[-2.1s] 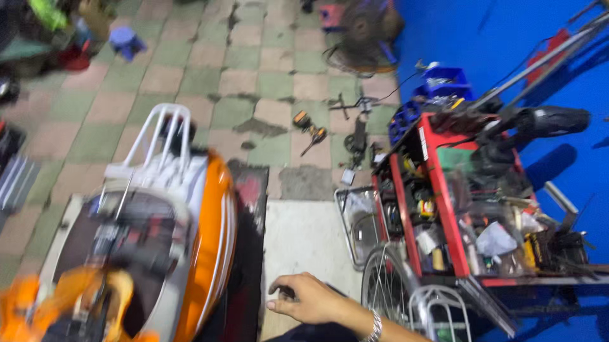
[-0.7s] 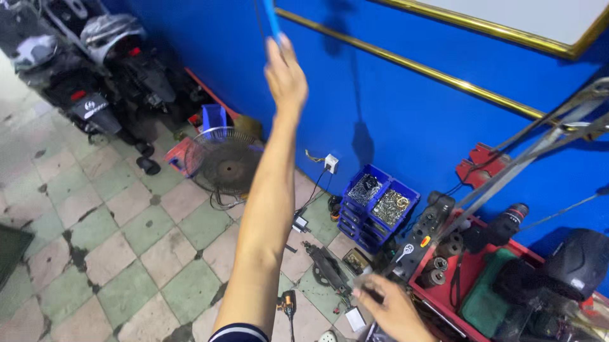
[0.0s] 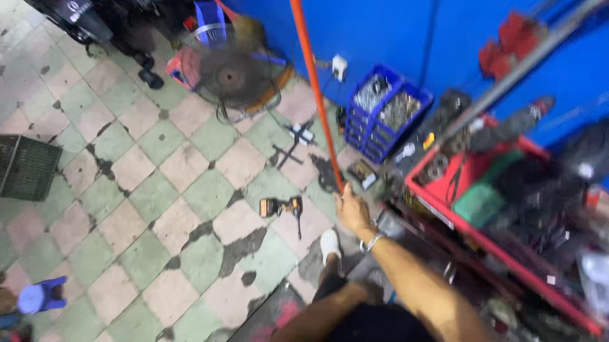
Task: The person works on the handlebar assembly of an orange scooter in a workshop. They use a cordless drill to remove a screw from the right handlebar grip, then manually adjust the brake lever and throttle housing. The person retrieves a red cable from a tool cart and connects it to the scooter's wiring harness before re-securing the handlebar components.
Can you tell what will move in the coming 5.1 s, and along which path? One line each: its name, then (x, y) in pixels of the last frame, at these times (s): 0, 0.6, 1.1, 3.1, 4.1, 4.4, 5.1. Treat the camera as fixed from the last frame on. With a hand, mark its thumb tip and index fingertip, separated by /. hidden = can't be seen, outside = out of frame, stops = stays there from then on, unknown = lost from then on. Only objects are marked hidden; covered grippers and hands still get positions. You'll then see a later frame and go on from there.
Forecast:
orange air hose: (319, 105) (271, 152) (284, 182) (210, 207) outside outside outside
blue air hose: (364, 219) (436, 313) outside (580, 325) hidden hidden hidden
metal air blow gun: hidden hidden hidden (434, 236) (316, 272) outside outside
left hand: (342, 299)/(342, 298) (378, 264)/(369, 256) (365, 297)/(362, 286) (349, 338)/(335, 320) outside outside outside
right hand: (334, 194)/(348, 182) (365, 270)/(369, 265) (378, 316)/(386, 295) (421, 214)/(425, 206) (304, 276)/(309, 270) outside outside

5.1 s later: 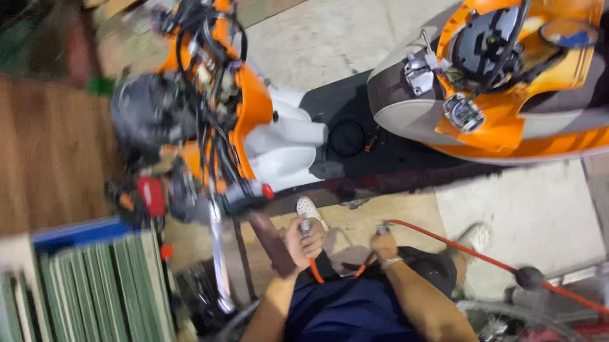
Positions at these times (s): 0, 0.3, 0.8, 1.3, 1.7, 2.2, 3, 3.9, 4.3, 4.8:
orange air hose: (423, 231) (371, 222) (358, 252) (343, 236) (288, 225) (290, 207) (280, 198) (167, 199) (141, 200) (181, 255)
metal air blow gun: (383, 229) (327, 213) (324, 221) (321, 228) (254, 214) (251, 200) hidden (136, 339) (134, 326) (172, 300)
left hand: (301, 210)/(306, 227) (264, 206)/(268, 212) (250, 186)/(247, 196) (243, 166)/(236, 181) (219, 171)/(208, 184) (232, 156)/(223, 170) (236, 179)/(244, 181) (139, 253)/(160, 249) (118, 268)/(138, 261) (174, 206)/(181, 201)
right hand: (370, 227)/(375, 231) (307, 205)/(310, 208) (293, 205)/(296, 206) (307, 223)/(313, 224) (275, 215)/(279, 218) (267, 216)/(271, 221) (269, 210)/(272, 218) (140, 335)/(152, 321) (141, 293)/(146, 304) (173, 281)/(189, 289)

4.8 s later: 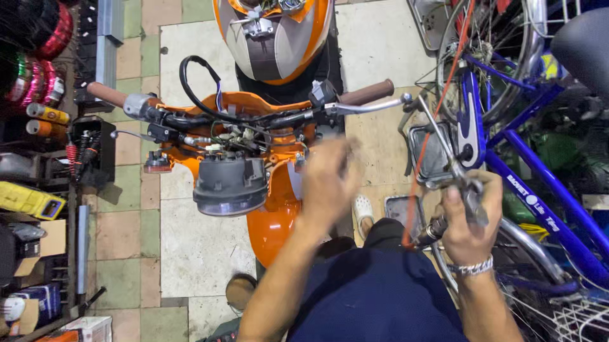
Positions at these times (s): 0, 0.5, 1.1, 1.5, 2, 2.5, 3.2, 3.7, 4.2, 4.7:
orange air hose: (415, 190) (341, 105) (322, 120) (331, 138) (326, 131) (318, 100) (331, 134) (334, 116) (325, 100) (332, 133)
metal air blow gun: (468, 193) (339, 202) (265, 309) (256, 215) (261, 208) (264, 195) (269, 201) (260, 189) stops
silver brake lever with black mount: (362, 108) (362, 108) (251, 199) (195, 262) (187, 232) stops
brown rubber handlebar grip: (366, 94) (366, 94) (366, 94) (366, 94) (346, 146) (348, 149) (349, 152) (352, 155) stops
left hand: (362, 161)/(359, 150) (355, 219)/(328, 171) (275, 314)/(276, 288) (274, 220)/(273, 227) (279, 211)/(280, 207) (281, 194)/(285, 204) (285, 203)/(283, 200) (280, 195)/(278, 212) stops
right hand: (446, 188)/(454, 179) (355, 207)/(369, 170) (262, 242)/(255, 221) outside/(197, 321) (332, 174)/(345, 175) (334, 173)/(340, 175) (331, 175)/(337, 176) (331, 177)/(338, 181) (331, 177)/(342, 181) (334, 177)/(346, 174)

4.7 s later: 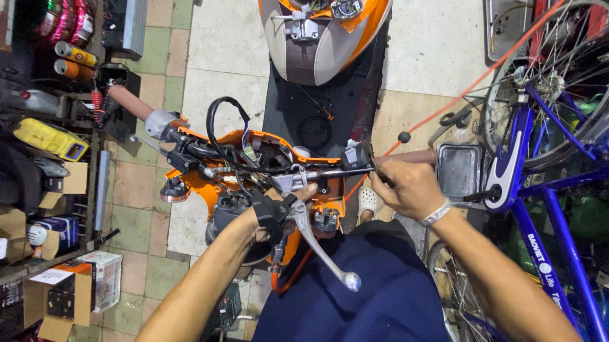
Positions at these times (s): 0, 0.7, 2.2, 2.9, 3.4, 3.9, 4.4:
orange air hose: (392, 149) (406, 99) (402, 119) (418, 45) (443, 28) stops
metal air blow gun: (293, 181) (306, 177) (387, 208) (426, 119) hidden hidden hidden
silver brake lever with black mount: (312, 239) (312, 239) (312, 239) (312, 239) (312, 239) (312, 239) (411, 177)
black handlebar switch housing: (357, 157) (357, 157) (357, 157) (357, 157) (357, 157) (357, 157) (386, 131)
brown rubber handlebar grip: (405, 160) (400, 147) (423, 136) stops
left hand: (314, 188)/(307, 204) (331, 193)/(324, 202) (392, 212)/(391, 194) (441, 144)/(431, 142) (471, 108)/(462, 105) (476, 133)/(467, 132) (369, 182)/(365, 174)
right hand: (373, 178)/(388, 176) (383, 162)/(385, 158) (410, 197)/(402, 193) (429, 117)/(426, 117) (448, 115)/(441, 121) (412, 107)/(392, 98) (391, 140)/(369, 140)

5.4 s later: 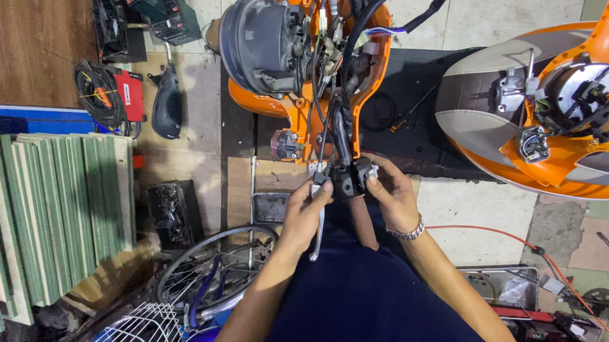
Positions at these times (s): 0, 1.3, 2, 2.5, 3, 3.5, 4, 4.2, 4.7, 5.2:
silver brake lever with black mount: (319, 214) (317, 205) (320, 196) (330, 184) (327, 195) (319, 203) stops
black handlebar switch housing: (364, 175) (356, 175) (352, 171) (355, 173) (353, 188) (353, 188) (353, 188) (353, 188) (356, 181) (355, 174)
brown rubber handlebar grip: (363, 223) (363, 223) (363, 223) (363, 223) (358, 213) (353, 222) (349, 226) stops
left hand: (329, 185)/(333, 186) (340, 195)/(334, 172) (327, 186)/(327, 165) (330, 172)/(332, 157) (330, 180)/(330, 166) (320, 173)/(325, 171) (322, 173)/(327, 173) (327, 183)/(330, 175) stops
right hand: (368, 179)/(364, 157) (365, 182)/(360, 161) (370, 170)/(360, 154) (378, 166)/(366, 152) (355, 209)/(345, 222) (349, 218)/(345, 231) (344, 221)/(338, 227) (347, 220)/(336, 215) (357, 198)/(361, 166) (349, 193)/(355, 158)

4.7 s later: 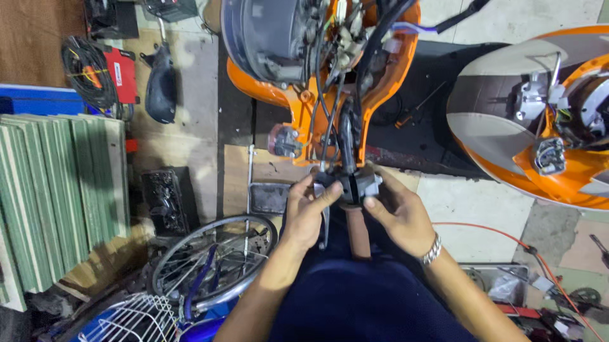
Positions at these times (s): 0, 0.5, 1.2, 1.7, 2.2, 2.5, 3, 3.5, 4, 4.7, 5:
black handlebar switch housing: (367, 185) (368, 178) (360, 178) (357, 176) (357, 183) (355, 184) (353, 175) (342, 171) (343, 168) (348, 174) (349, 187)
left hand: (338, 189)/(338, 177) (339, 187)/(337, 172) (336, 190)/(335, 175) (339, 191)/(338, 171) (339, 193)/(336, 171) (339, 194)/(336, 173) (342, 195)/(345, 185) (329, 192)/(344, 184) (328, 194)/(343, 184) (337, 186)/(355, 179) (333, 179)/(349, 176)
right hand: (366, 202)/(370, 167) (358, 197)/(365, 158) (348, 199)/(365, 166) (346, 195)/(372, 153) (358, 200)/(366, 165) (356, 202)/(367, 165) (340, 200)/(377, 166) (338, 189)/(376, 168) (338, 185)/(378, 168) (334, 188)/(374, 166) (332, 189)/(375, 171)

